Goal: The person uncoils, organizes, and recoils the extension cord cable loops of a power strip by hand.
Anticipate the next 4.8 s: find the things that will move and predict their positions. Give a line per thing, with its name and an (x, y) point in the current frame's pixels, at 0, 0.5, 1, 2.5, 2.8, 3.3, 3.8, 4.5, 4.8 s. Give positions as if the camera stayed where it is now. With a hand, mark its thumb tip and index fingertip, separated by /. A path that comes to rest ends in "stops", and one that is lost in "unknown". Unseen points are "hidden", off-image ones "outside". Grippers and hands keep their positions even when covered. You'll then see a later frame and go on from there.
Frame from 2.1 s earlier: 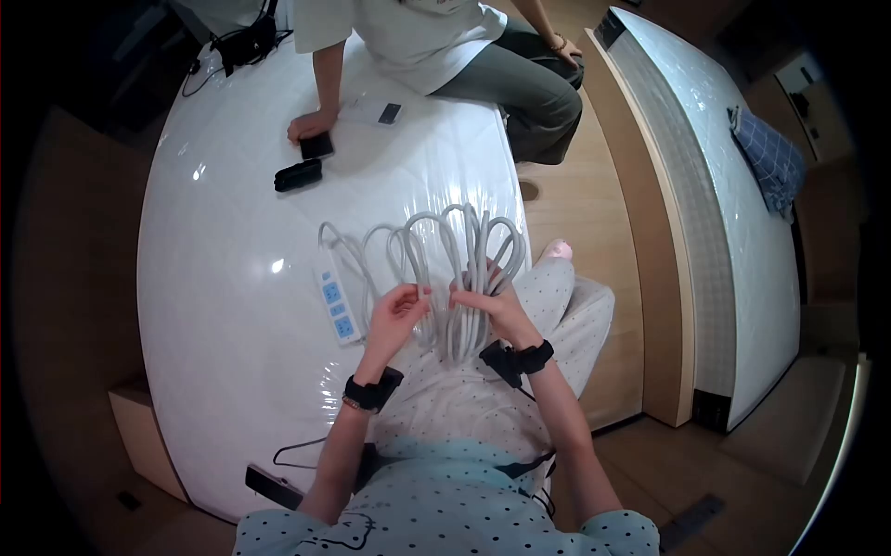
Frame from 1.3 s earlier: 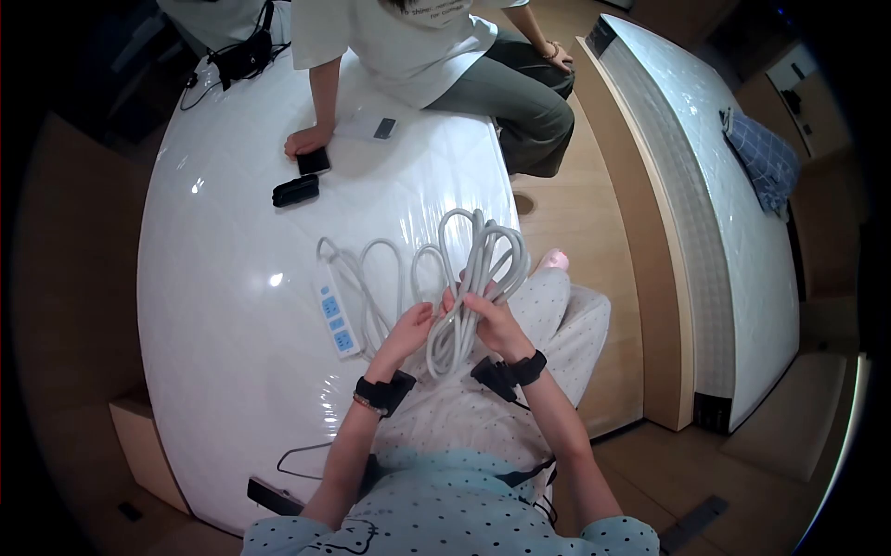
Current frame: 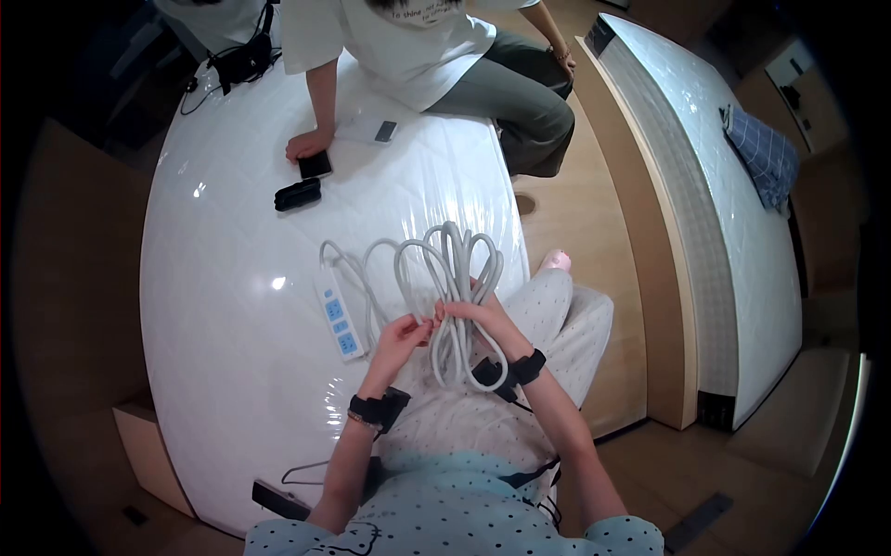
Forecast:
white power strip with long grey cord: (448, 292) (433, 286) (443, 293) (457, 283) (447, 290) (450, 296) (452, 286) (462, 302) (489, 287)
left hand: (426, 327)/(428, 315) (417, 323)/(421, 302) (402, 296)/(413, 288) (357, 312)/(368, 314) (424, 322)/(431, 302) (384, 326)/(381, 337) (391, 291)/(389, 261) (426, 274)/(423, 252) (421, 292)/(434, 295)
right hand: (447, 304)/(444, 291) (424, 304)/(435, 286) (445, 301)/(444, 288) (448, 300)/(463, 280) (444, 311)/(443, 294) (450, 318)/(445, 302) (456, 305)/(453, 287) (472, 341)/(451, 298) (495, 317)/(482, 287)

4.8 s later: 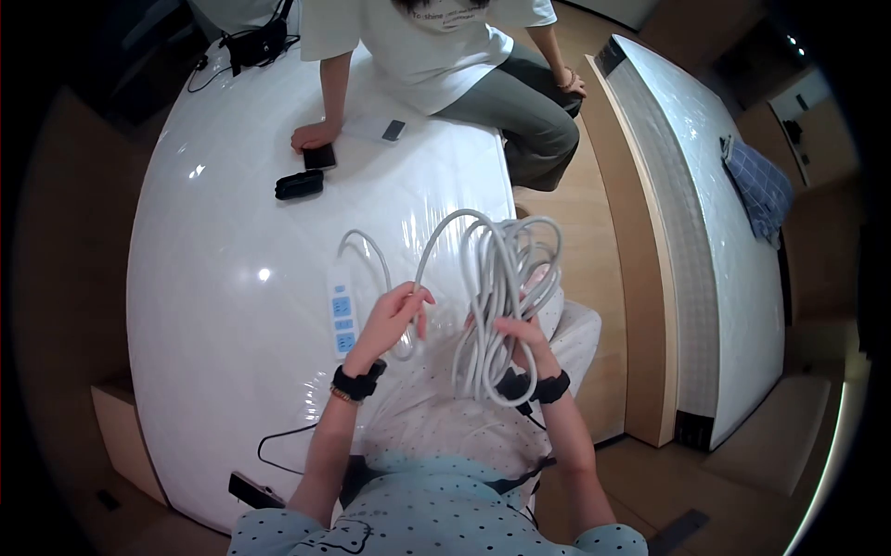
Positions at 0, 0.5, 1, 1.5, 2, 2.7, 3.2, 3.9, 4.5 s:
white power strip with long grey cord: (490, 295) (454, 285) (437, 289) (430, 297) (431, 297) (359, 317) (349, 294) (361, 294) (358, 295)
left hand: (422, 294)/(433, 298) (411, 311)/(419, 282) (394, 305)/(392, 281) (407, 323)/(399, 296) (369, 323)/(344, 307) (345, 336)/(358, 327) (317, 311)/(288, 301) (439, 331)/(416, 302) (449, 350)/(451, 329)
right hand: (496, 324)/(483, 294) (448, 298)/(449, 280) (433, 304)/(433, 287) (444, 306)/(414, 303) (439, 310)/(422, 293) (368, 311)/(367, 302) (409, 291)/(404, 297) (461, 330)/(457, 326) (445, 328)/(445, 322)

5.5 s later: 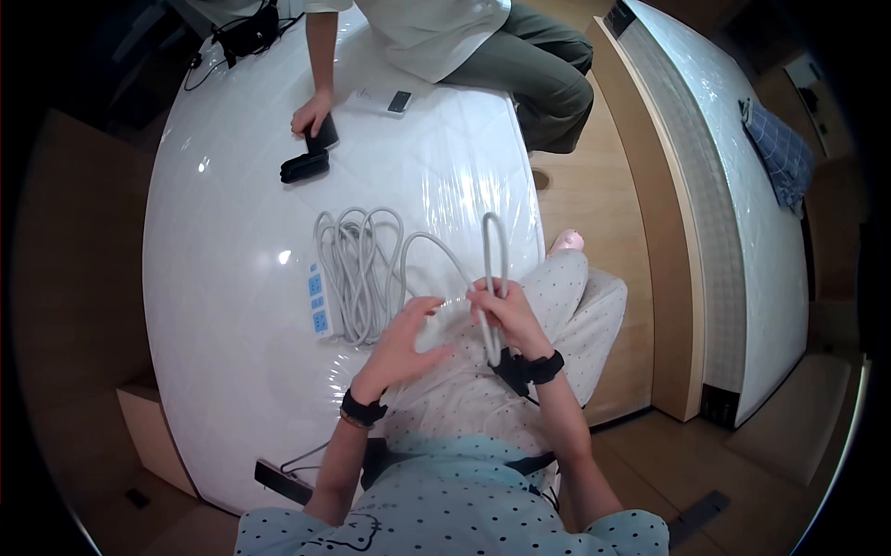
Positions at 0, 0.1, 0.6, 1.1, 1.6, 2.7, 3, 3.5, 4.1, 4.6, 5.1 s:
white power strip with long grey cord: (365, 275) (367, 275) (367, 270) (371, 269) (372, 271) (370, 264) (367, 267) (379, 270) (394, 272) (399, 276) (388, 277)
left hand: (446, 347)/(440, 300) (417, 326)/(399, 294) (409, 318)/(409, 318) (393, 305)/(391, 303) (265, 293)/(280, 315) (406, 298)/(395, 275) (413, 312)/(417, 302) (432, 315)/(432, 288) (412, 285)/(409, 277) (392, 295)/(380, 290) (322, 296)/(328, 287)
right hand: (472, 291)/(473, 294) (492, 281)/(488, 285) (459, 300)/(455, 295) (480, 270)/(472, 282) (541, 251)/(534, 266) (453, 295)/(453, 297) (467, 285)/(460, 284) (445, 275)/(438, 270) (512, 282)/(497, 280) (479, 283)/(478, 284) (443, 292)/(449, 295)

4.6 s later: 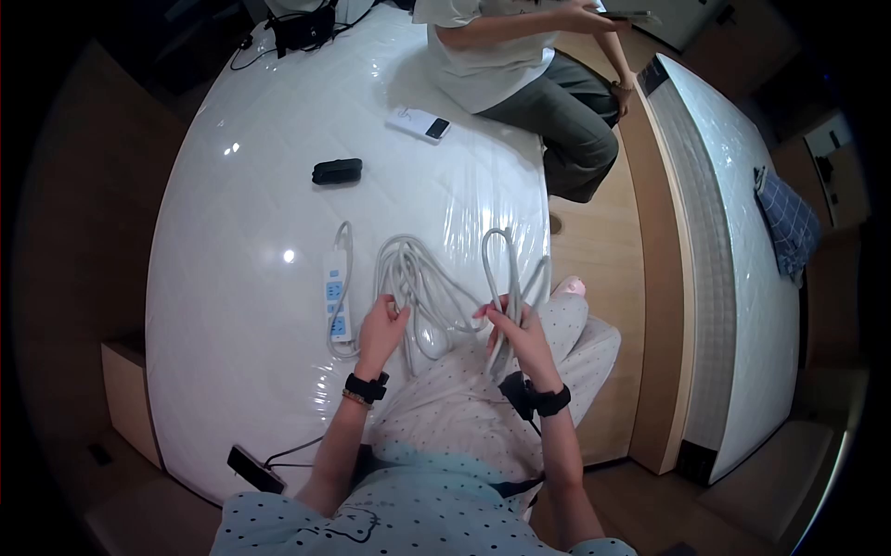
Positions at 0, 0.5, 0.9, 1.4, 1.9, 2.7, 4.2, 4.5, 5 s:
white power strip with long grey cord: (415, 292) (405, 291) (406, 291) (445, 290) (446, 291) (424, 277) (433, 278) stops
left hand: (402, 310)/(392, 303) (339, 298)/(345, 290) (375, 341)/(386, 327) (409, 331)/(401, 309) (438, 331)/(425, 314) (311, 243)/(320, 241) (469, 339)/(467, 336) (449, 330)/(443, 328) (434, 301)/(440, 301)
right hand: (490, 310)/(489, 312) (454, 314)/(459, 318) (448, 322)/(456, 316) (491, 334)/(513, 323) (490, 327)/(505, 320) (519, 302)/(527, 298) (489, 313)/(490, 310) (505, 319)/(507, 310) (500, 319)/(503, 317)

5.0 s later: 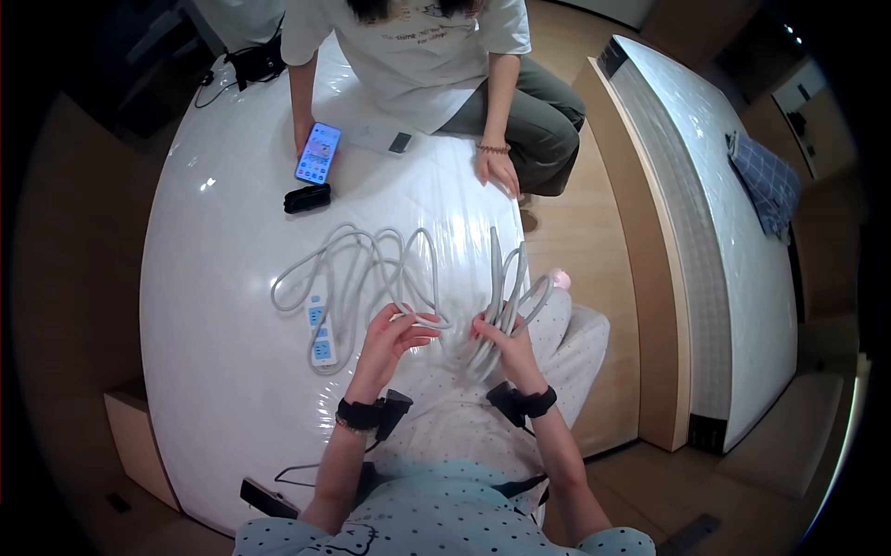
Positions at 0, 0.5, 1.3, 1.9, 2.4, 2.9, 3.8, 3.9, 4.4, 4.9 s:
white power strip with long grey cord: (406, 292) (400, 293) (395, 288) (400, 299) (392, 300) (367, 307) (363, 297) (372, 299) (378, 302) (360, 325)
left hand: (410, 315)/(416, 314) (361, 327)/(372, 309) (411, 305)/(413, 291) (345, 341)/(338, 321) (413, 321)/(409, 304) (359, 307)/(357, 296) (375, 310)/(374, 308) (395, 315)/(394, 311) (403, 326)/(401, 311) (367, 335)/(365, 334)
right hand: (478, 324)/(481, 322) (479, 311)/(475, 312) (409, 334)/(405, 330) (424, 308)/(428, 305) (398, 359)/(396, 313) (449, 334)/(443, 334) (393, 345)/(395, 308) (388, 368)/(397, 314) (395, 374)/(388, 328) (423, 312)/(436, 318)

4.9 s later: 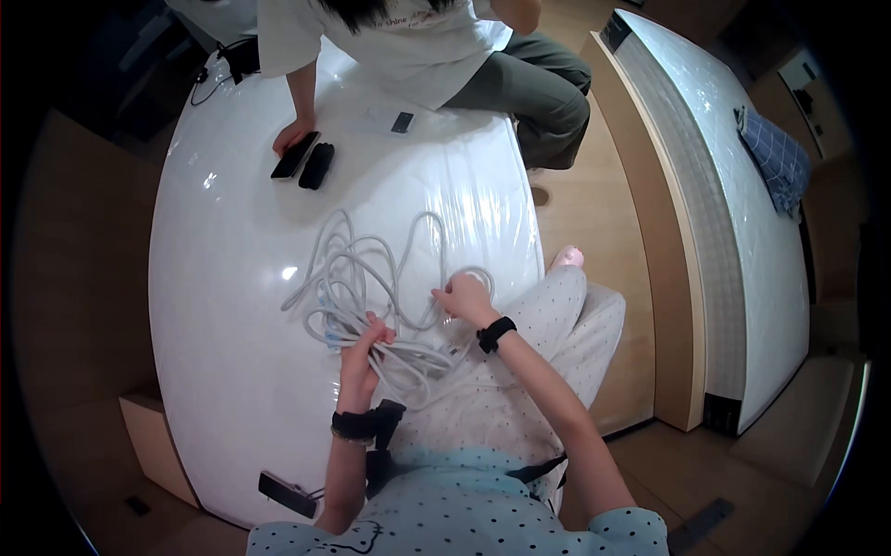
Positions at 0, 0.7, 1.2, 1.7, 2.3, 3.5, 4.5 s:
white power strip with long grey cord: (370, 311) (386, 313) (393, 302) (462, 291) (485, 296) (449, 298) (507, 310)
left hand: (377, 322)/(376, 321) (391, 324)/(400, 300) (433, 309)/(424, 289) (421, 323)/(392, 289) (430, 311)/(427, 288) (425, 319)/(432, 316) (392, 304)/(369, 272)
right hand: (435, 295)/(448, 300) (449, 349)/(449, 341) (425, 363)/(436, 281) (485, 336)/(478, 320) (497, 308)/(492, 295) (457, 340)/(435, 314) (529, 362)/(523, 326)

